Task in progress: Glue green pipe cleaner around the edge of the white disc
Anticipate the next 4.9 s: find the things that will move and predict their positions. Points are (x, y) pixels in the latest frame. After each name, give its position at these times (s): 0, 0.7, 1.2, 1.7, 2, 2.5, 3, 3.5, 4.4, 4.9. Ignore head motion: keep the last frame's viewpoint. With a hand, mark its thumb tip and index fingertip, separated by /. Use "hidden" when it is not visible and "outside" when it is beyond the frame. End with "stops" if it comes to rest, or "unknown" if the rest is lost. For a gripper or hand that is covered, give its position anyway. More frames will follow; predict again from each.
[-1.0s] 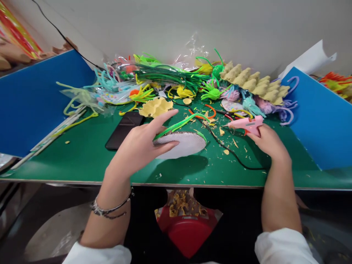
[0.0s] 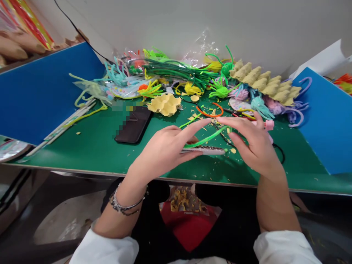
white cardboard disc: (199, 150) (199, 148) (197, 146) (197, 145) stops
long green pipe cleaner: (209, 138) (216, 141) (213, 138) (212, 137) (212, 137) (212, 138) (211, 137) (210, 137) stops
left hand: (207, 150)/(209, 120) (203, 146)/(206, 119) (196, 142)/(202, 117) (194, 142)/(199, 115) (194, 142)/(199, 115) (193, 142)/(197, 113) (193, 142)/(197, 114) (193, 142)/(198, 112) (190, 140)/(190, 109) (191, 141)/(190, 107)
right hand: (229, 133)/(217, 124) (234, 144)/(230, 144) (231, 141)/(225, 143) (229, 140)/(224, 143) (227, 140)/(222, 142) (226, 141)/(223, 143) (225, 142)/(221, 145) (223, 142)/(220, 145) (221, 143)/(217, 142) (221, 144)/(216, 141)

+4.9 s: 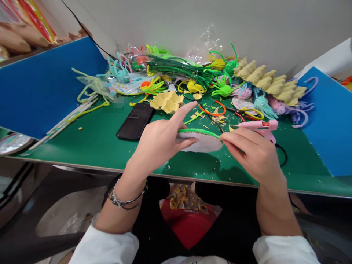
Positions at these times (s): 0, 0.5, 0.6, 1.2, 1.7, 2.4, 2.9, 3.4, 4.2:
left hand: (194, 139)/(193, 105) (193, 140)/(192, 102) (192, 140)/(190, 99) (193, 138)/(191, 100) (193, 138)/(192, 101) (193, 138)/(192, 101) (191, 138)/(192, 102) (192, 137)/(192, 103) (175, 129)/(184, 107)
right hand: (224, 142)/(219, 139) (225, 142)/(219, 141) (226, 142)/(220, 141) (229, 137)/(220, 136) (230, 137)/(216, 137) (227, 136)/(215, 136) (226, 135)/(213, 135) (227, 135)/(214, 135) (230, 139)/(226, 135)

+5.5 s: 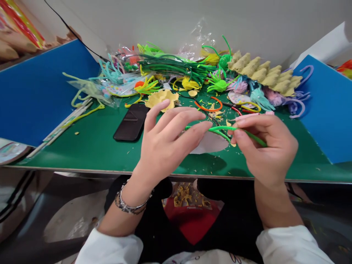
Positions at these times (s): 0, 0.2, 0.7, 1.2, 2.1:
white cardboard disc: (202, 142) (204, 142) (208, 147) (203, 137) (195, 148)
long green pipe cleaner: (217, 128) (219, 128) (223, 131) (214, 119) (203, 134)
left hand: (200, 129)/(209, 128) (201, 128)/(208, 134) (205, 135)/(213, 136) (205, 134)/(203, 123) (199, 130)/(190, 139)
right hand: (233, 130)/(234, 126) (235, 130)/(234, 127) (232, 131)/(233, 126) (226, 124)/(235, 112) (202, 149)/(198, 139)

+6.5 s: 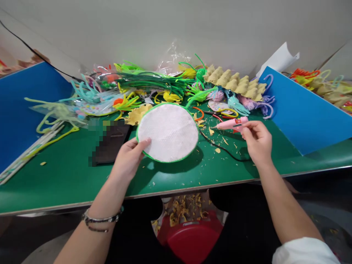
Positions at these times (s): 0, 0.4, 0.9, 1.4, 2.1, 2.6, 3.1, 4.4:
white cardboard disc: (168, 133) (157, 138) (137, 120) (100, 108) (138, 121) (142, 122) (152, 126) (150, 121)
long green pipe cleaner: (183, 107) (180, 116) (145, 93) (86, 73) (147, 94) (152, 94) (166, 98) (165, 95)
pink glue gun: (235, 124) (235, 124) (235, 124) (235, 124) (235, 124) (216, 125) (208, 124) (208, 124)
red and yellow scissors: (224, 114) (224, 114) (224, 114) (224, 114) (224, 114) (224, 114) (223, 112) (191, 142)
left hand: (156, 140)/(153, 138) (137, 134)/(138, 136) (122, 130)/(124, 126) (96, 128)/(96, 124) (124, 131)/(122, 127) (127, 132)/(127, 129) (136, 136)/(135, 128) (138, 135)/(133, 134)
right hand: (242, 127)/(241, 128) (217, 143)/(212, 143) (198, 146)/(196, 148) (218, 130)/(221, 139) (238, 125)/(253, 110) (220, 137)/(217, 129) (219, 117)/(220, 111) (186, 148)/(197, 128)

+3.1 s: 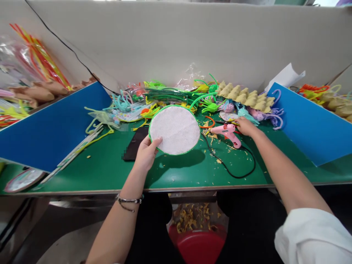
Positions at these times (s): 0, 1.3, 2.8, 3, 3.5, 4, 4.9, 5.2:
white cardboard disc: (174, 131) (174, 126) (191, 142) (191, 141) (185, 140) (181, 136) (189, 157) (190, 157)
long green pipe cleaner: (187, 109) (187, 107) (219, 138) (220, 136) (214, 136) (185, 111) (192, 139) (194, 140)
pink glue gun: (227, 133) (227, 133) (227, 133) (227, 133) (227, 133) (227, 133) (226, 131) (247, 125)
red and yellow scissors: (234, 122) (212, 141) (221, 148) (221, 143) (241, 127) (256, 141) stops
left hand: (163, 137)/(160, 132) (165, 137)/(160, 136) (171, 154)/(175, 155) (173, 153)/(178, 154) (168, 150)/(167, 151) (169, 139)/(165, 135) (173, 146)/(168, 137) (190, 163)/(190, 148)
right hand: (229, 126)/(230, 121) (203, 150)/(211, 134) (210, 149)/(222, 149) (211, 143)/(224, 150) (232, 132)/(229, 138) (253, 140)/(261, 145) (233, 140)/(232, 137) (248, 136)/(249, 136)

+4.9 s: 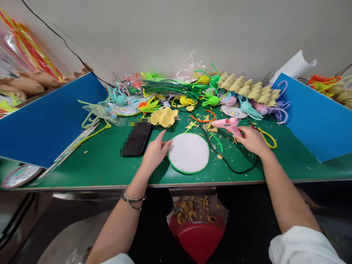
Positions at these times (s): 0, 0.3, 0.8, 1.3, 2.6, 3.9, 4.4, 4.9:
pink glue gun: (229, 126) (251, 119) (247, 121) stops
short green pipe cleaner piece: (218, 141) (218, 141) (218, 141) (214, 138) (209, 138) (182, 134) (172, 129) (168, 128)
left hand: (172, 141)/(167, 132) (191, 159)/(191, 144) (194, 162)/(194, 146) (197, 168)/(194, 145) (200, 171)/(198, 152) (177, 142)/(179, 143) (171, 139)/(172, 139) (174, 140)/(176, 141)
right hand: (235, 135)/(234, 132) (251, 131)/(252, 131) (250, 127)/(256, 124) (219, 143)/(216, 140) (214, 141)/(213, 144) (258, 52)/(256, 46) (202, 88)/(205, 85) (197, 94)/(201, 91)

